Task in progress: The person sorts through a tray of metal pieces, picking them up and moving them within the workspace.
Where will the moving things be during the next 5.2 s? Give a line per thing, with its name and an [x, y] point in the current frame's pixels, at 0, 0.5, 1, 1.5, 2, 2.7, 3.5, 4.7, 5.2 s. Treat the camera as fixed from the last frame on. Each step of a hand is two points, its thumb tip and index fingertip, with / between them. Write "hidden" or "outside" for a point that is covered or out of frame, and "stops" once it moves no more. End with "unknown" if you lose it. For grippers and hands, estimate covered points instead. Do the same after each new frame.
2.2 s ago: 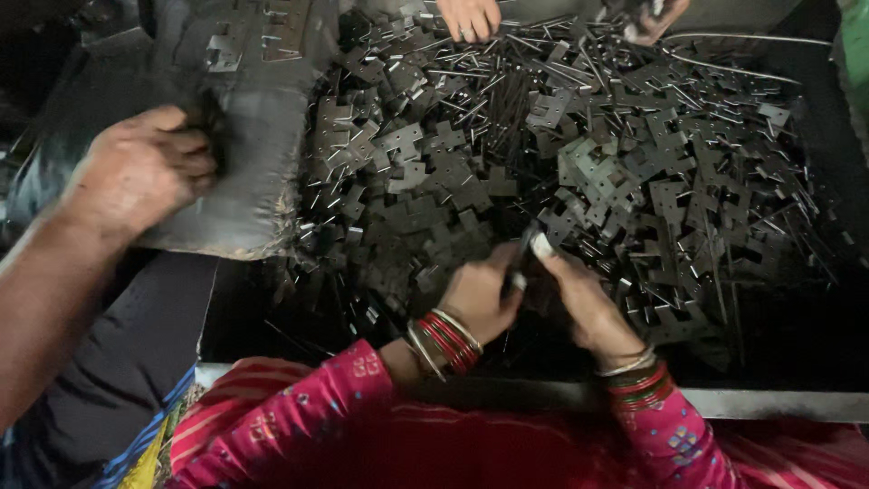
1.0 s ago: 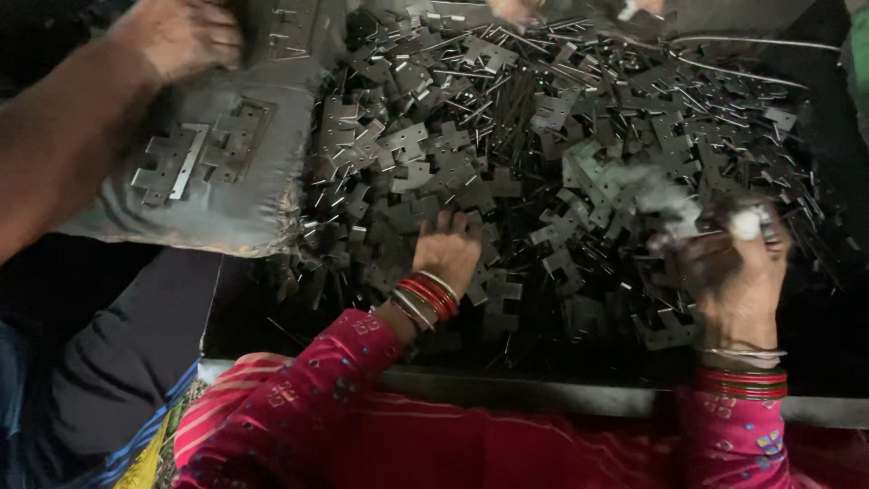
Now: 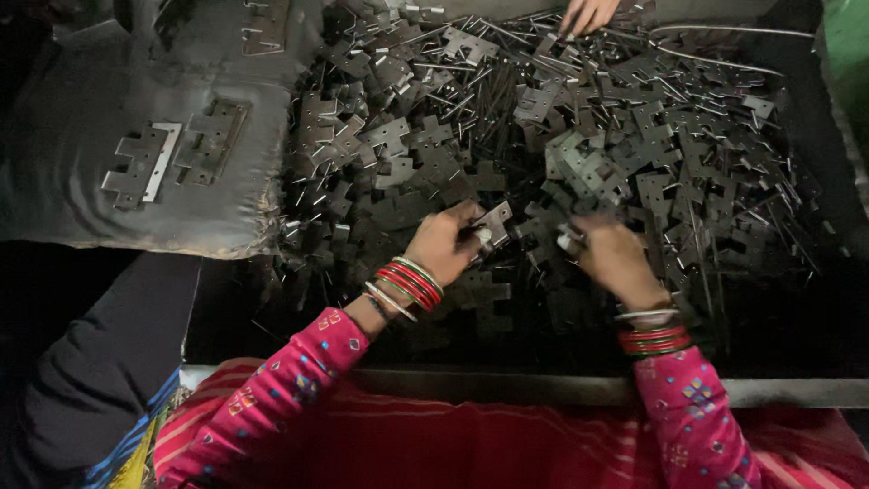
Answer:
notched metal hinge leaf: [492, 225] [505, 237] [265, 99] [207, 141] [207, 141] [207, 141] hidden hidden hidden
notched metal hinge leaf: [573, 238] [569, 250] [265, 99] [207, 141] [207, 141] [207, 141] hidden hidden hidden
notched metal hinge leaf: hidden hidden hidden [573, 208] [672, 217] [625, 218] [452, 181] [214, 137] [214, 137]
notched metal hinge leaf: hidden hidden hidden hidden hidden [514, 255] [452, 181] [214, 137] [214, 137]
notched metal hinge leaf: hidden hidden hidden hidden hidden hidden hidden [618, 239] [541, 265]
left hand: [482, 237]/[481, 216] [518, 260]/[506, 226] [266, 123]/[261, 126] [451, 246]/[445, 248] [501, 294]/[506, 273] [497, 240]/[504, 220] [440, 214]/[435, 198] [477, 334]/[485, 318] [475, 250]/[465, 226]
right hand: [572, 247]/[573, 220] [577, 215]/[560, 230] [536, 273]/[566, 237] [592, 211]/[591, 199] [724, 194]/[709, 186] [595, 223]/[599, 203] [561, 279]/[569, 244] [624, 220]/[608, 219] [531, 269]/[548, 254]

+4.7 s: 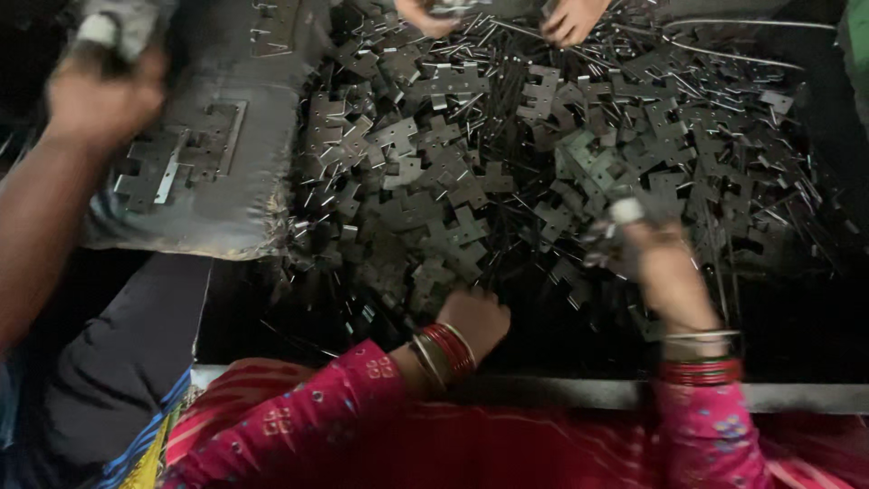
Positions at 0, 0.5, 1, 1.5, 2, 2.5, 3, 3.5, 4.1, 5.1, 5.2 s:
notched metal hinge leaf: hidden [465, 263] [492, 220] [358, 125] [216, 143] [216, 143] [216, 143] [216, 143] hidden hidden hidden
notched metal hinge leaf: [618, 238] [542, 265] [565, 262] [358, 125] [216, 143] [216, 143] [216, 143] [216, 143] hidden hidden hidden
notched metal hinge leaf: hidden hidden hidden hidden hidden hidden [482, 226] [481, 216] [504, 269] [217, 144] [217, 144]
notched metal hinge leaf: hidden hidden hidden hidden hidden [624, 226] [714, 231] [600, 260] [521, 271] [217, 144] [217, 144]
notched metal hinge leaf: hidden hidden hidden hidden hidden hidden hidden hidden hidden [675, 229] [658, 235]
left hand: [480, 335]/[487, 319] [475, 252]/[464, 227] [495, 241]/[495, 217] [350, 171]/[340, 170] [373, 183]/[363, 171] [461, 330]/[460, 327] [470, 227]/[464, 212] [467, 207]/[471, 206] [507, 300]/[500, 263] [461, 262]/[469, 248] [462, 263]/[470, 242]
right hand: [625, 218]/[609, 217] [532, 269]/[550, 254] [575, 229]/[550, 226] [562, 303]/[583, 283] [567, 300]/[561, 272] [611, 245]/[623, 209] [815, 198]/[727, 191] [579, 279]/[572, 259] [541, 247]/[530, 245] [701, 217]/[680, 198] [658, 209]/[647, 200]

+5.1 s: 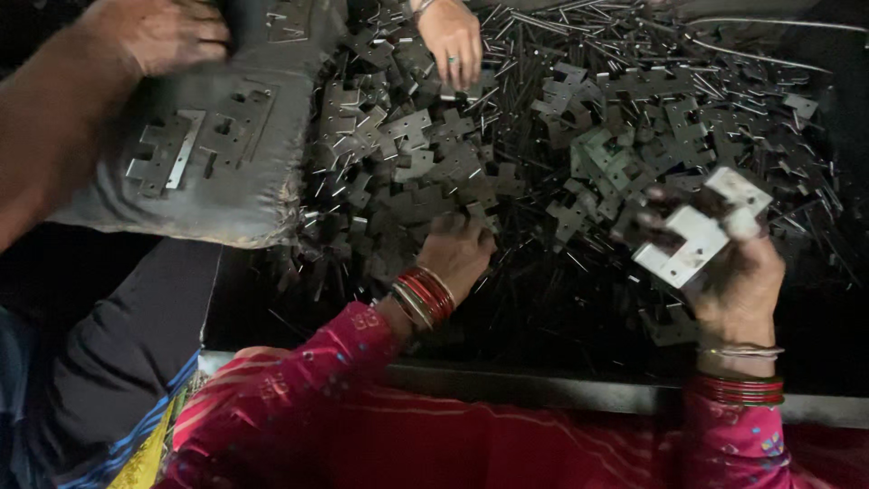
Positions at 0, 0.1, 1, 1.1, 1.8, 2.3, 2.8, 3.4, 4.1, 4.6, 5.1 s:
notched metal hinge leaf: [699, 228] [680, 234] [634, 250] [568, 272] [266, 83] [239, 132] stops
notched metal hinge leaf: hidden hidden [514, 219] [531, 255] [266, 83] [239, 132] stops
notched metal hinge leaf: hidden hidden hidden hidden hidden [755, 224] [700, 238] [646, 246] [499, 191] [224, 110] [208, 113]
notched metal hinge leaf: hidden hidden hidden hidden hidden hidden hidden [479, 219] [499, 191] [224, 110] [208, 113]
notched metal hinge leaf: hidden hidden hidden hidden hidden hidden hidden hidden hidden [628, 250] [720, 249]
left hand: [474, 255]/[483, 242] [475, 257]/[484, 235] [515, 221]/[520, 208] [533, 269]/[513, 231] [258, 109]/[257, 116] [434, 210]/[434, 205] [425, 225]/[423, 197] [479, 189]/[482, 179] [481, 205]/[483, 166] [207, 102]/[202, 89] [471, 273]/[486, 253]
right hand: [726, 218]/[704, 197] [681, 208]/[669, 199] [631, 234]/[604, 227] [586, 235]/[572, 233] [670, 269]/[682, 244] [772, 227]/[735, 199] [673, 253]/[709, 246] [640, 214]/[621, 202] [644, 279]/[660, 267] [667, 231]/[664, 223] [776, 203]/[747, 195]

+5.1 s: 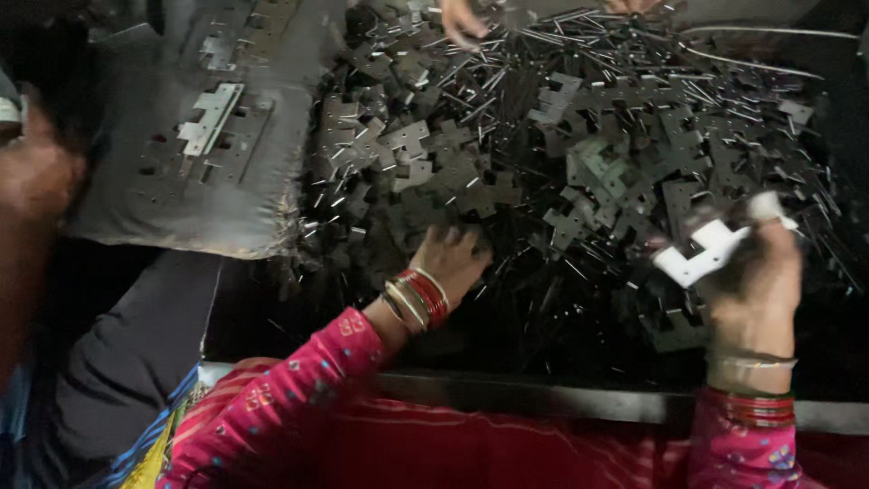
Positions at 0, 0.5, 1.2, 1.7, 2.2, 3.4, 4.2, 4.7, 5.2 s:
notched metal hinge leaf: [706, 251] [622, 257] [627, 255] [456, 182] [206, 78] [154, 105] stops
notched metal hinge leaf: hidden [473, 227] [504, 218] [456, 182] [206, 78] [154, 105] stops
notched metal hinge leaf: hidden hidden hidden hidden [699, 231] [666, 232] [669, 208] [529, 260] [373, 106]
notched metal hinge leaf: hidden hidden hidden hidden hidden [462, 248] [454, 176] [518, 263] [373, 106]
left hand: [463, 278]/[478, 258] [452, 206]/[456, 176] [483, 200]/[465, 184] [452, 204]/[446, 193] [213, 98]/[213, 95] [462, 266]/[459, 237] [475, 201]/[471, 167] [528, 276]/[516, 256] [364, 146]/[362, 147]
right hand: [758, 205]/[730, 198] [626, 271]/[616, 244] [628, 224]/[608, 216] [625, 265]/[667, 264] [669, 233]/[694, 227] [710, 193]/[664, 195] [635, 223]/[627, 207] [556, 247]/[544, 242] [603, 272]/[609, 253]

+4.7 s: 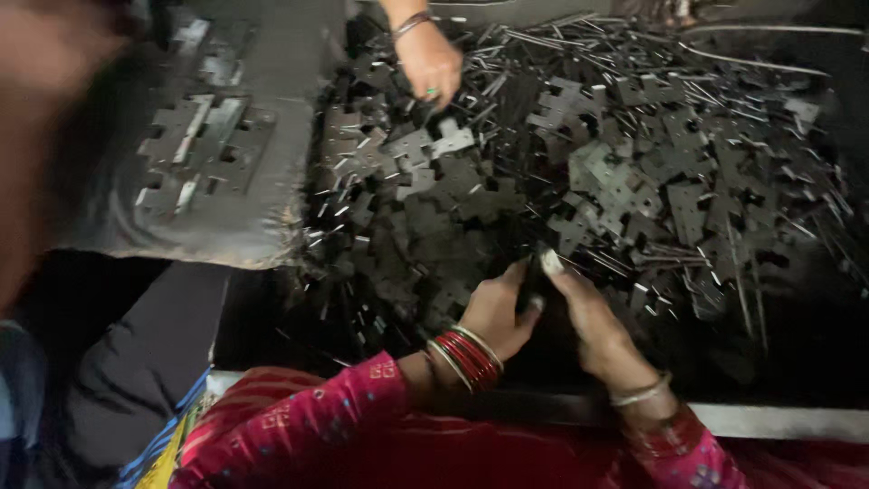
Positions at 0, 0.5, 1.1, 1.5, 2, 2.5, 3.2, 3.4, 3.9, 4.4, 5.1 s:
notched metal hinge leaf: [536, 278] [379, 134] [116, 98] [123, 178] [123, 178] [123, 178] hidden hidden hidden hidden hidden
notched metal hinge leaf: [525, 283] [379, 134] [116, 98] [123, 178] [123, 178] [123, 178] hidden hidden hidden hidden hidden
notched metal hinge leaf: hidden hidden [605, 260] [704, 269] [555, 284] [644, 261] [488, 221] [365, 125] [178, 110] hidden hidden
notched metal hinge leaf: hidden hidden hidden hidden [479, 269] [502, 210] [488, 221] [365, 125] [178, 110] hidden hidden
notched metal hinge leaf: hidden hidden hidden hidden hidden hidden hidden hidden hidden [613, 262] [596, 256]
left hand: [535, 296]/[523, 275] [371, 172]/[369, 173] [145, 82]/[101, 65] [463, 272]/[454, 271] [470, 285]/[465, 273] [441, 177]/[482, 196] [473, 245]/[477, 219] [353, 162]/[345, 138] [198, 101]/[169, 86] [454, 244]/[449, 240] [454, 266]/[467, 247]
right hand: [562, 266]/[551, 260] [612, 289]/[617, 270] [636, 250]/[640, 235] [747, 213]/[728, 220] [560, 289]/[563, 281] [660, 225]/[637, 211] [556, 291]/[573, 267] [616, 308]/[629, 285] [624, 318]/[634, 273] [638, 261]/[643, 242] [586, 263]/[602, 253]

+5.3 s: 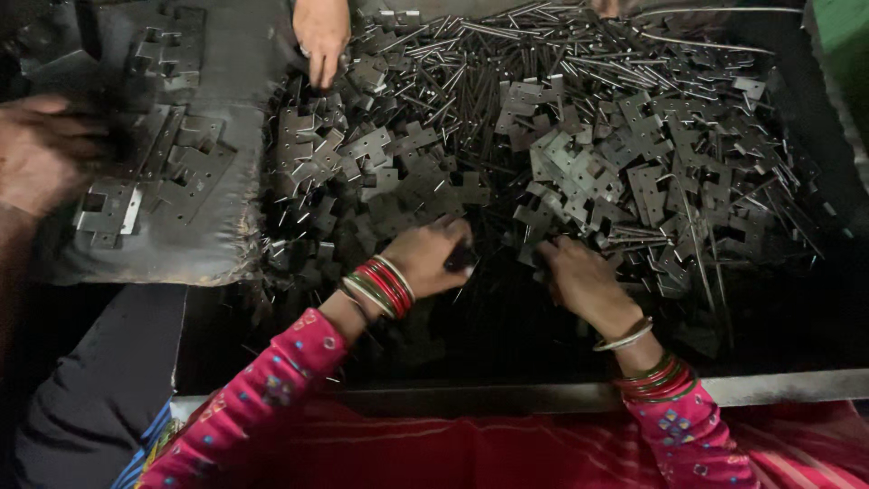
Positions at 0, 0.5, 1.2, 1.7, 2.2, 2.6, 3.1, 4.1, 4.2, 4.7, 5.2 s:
notched metal hinge leaf: [546, 261] [639, 222] [492, 260] [468, 202] [207, 89] hidden hidden hidden hidden hidden hidden
notched metal hinge leaf: [462, 254] [443, 217] [492, 260] [468, 202] [207, 89] hidden hidden hidden hidden hidden hidden
notched metal hinge leaf: hidden hidden hidden hidden hidden hidden [802, 236] [623, 262] [580, 268] [393, 172] [196, 167]
notched metal hinge leaf: hidden hidden hidden hidden hidden hidden hidden [467, 255] [511, 279] [393, 172] [196, 167]
left hand: [465, 276]/[465, 238] [429, 182]/[431, 190] [477, 257]/[480, 228] [453, 239]/[469, 197] [225, 107]/[224, 97] [251, 107]/[234, 78] [450, 261]/[452, 254] [466, 241]/[466, 229] [527, 294]/[517, 243] [383, 220]/[375, 218] [305, 157]/[278, 124]
right hand: [554, 276]/[542, 242] [648, 203]/[645, 185] [572, 264]/[580, 234] [621, 322]/[623, 279] [613, 323]/[618, 267] [612, 324]/[613, 280] [796, 252]/[776, 207] [622, 245]/[594, 241] [573, 268]/[553, 268] [607, 300]/[621, 276] [611, 309]/[618, 265]

